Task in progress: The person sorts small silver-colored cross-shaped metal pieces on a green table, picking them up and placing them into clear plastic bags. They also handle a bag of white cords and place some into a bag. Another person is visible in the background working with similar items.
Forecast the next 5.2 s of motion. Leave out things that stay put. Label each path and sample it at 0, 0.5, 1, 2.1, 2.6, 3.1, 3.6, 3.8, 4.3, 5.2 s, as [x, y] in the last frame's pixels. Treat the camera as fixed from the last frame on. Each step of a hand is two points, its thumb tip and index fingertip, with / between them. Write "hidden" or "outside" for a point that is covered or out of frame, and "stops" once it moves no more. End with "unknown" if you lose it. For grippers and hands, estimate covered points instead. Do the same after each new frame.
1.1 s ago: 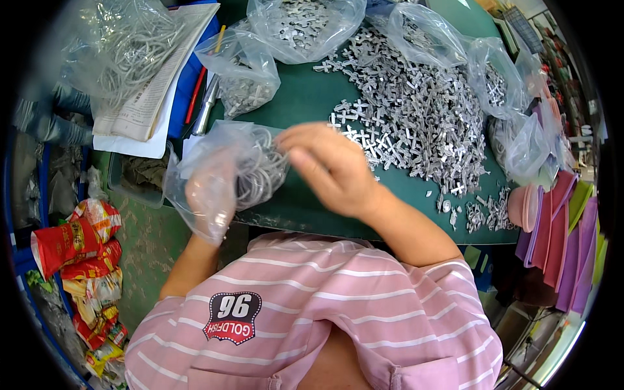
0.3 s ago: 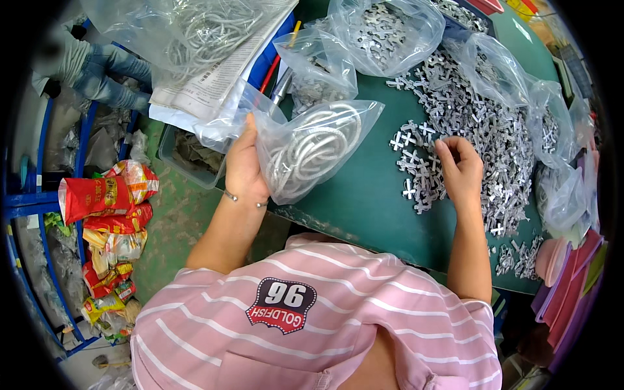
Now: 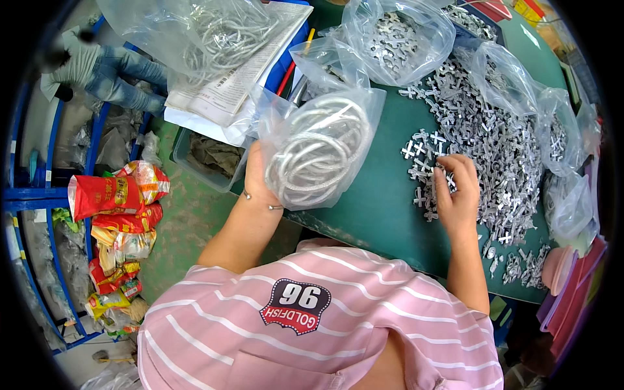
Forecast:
small clear plastic bag of silver-white rings: [317, 148] [286, 178] [292, 156] [285, 172] [284, 172] [361, 155] [346, 118] outside hidden hidden
large clear plastic bag of silver-white rings: [210, 34] [210, 34] [210, 34] [210, 34] [210, 34] [210, 34] [212, 6] outside [211, 19] [202, 12]
left hand: [276, 119]/[308, 111] [232, 140]/[255, 143] [274, 146]/[266, 99] [169, 130]/[197, 130] [235, 163]/[246, 119] [346, 191]/[350, 180] unknown
right hand: [440, 171]/[444, 160] [418, 171]/[429, 146] [417, 171]/[429, 146] [418, 169]/[429, 145] [421, 167]/[432, 144] [308, 199]/[304, 160] [378, 85]/[366, 92] unknown

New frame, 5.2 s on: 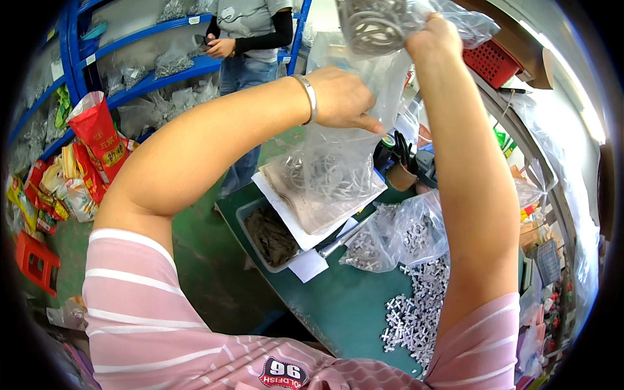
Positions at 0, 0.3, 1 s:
small clear plastic bag of silver-white rings: [390, 22] [365, 57] hidden
large clear plastic bag of silver-white rings: [339, 141] [328, 137] [354, 138]
left hand: [365, 130]/[345, 110] [316, 83]/[305, 73] [322, 89]/[304, 59]
right hand: [431, 16]/[422, 10] [392, 53]/[385, 54] [432, 85]/[439, 71]

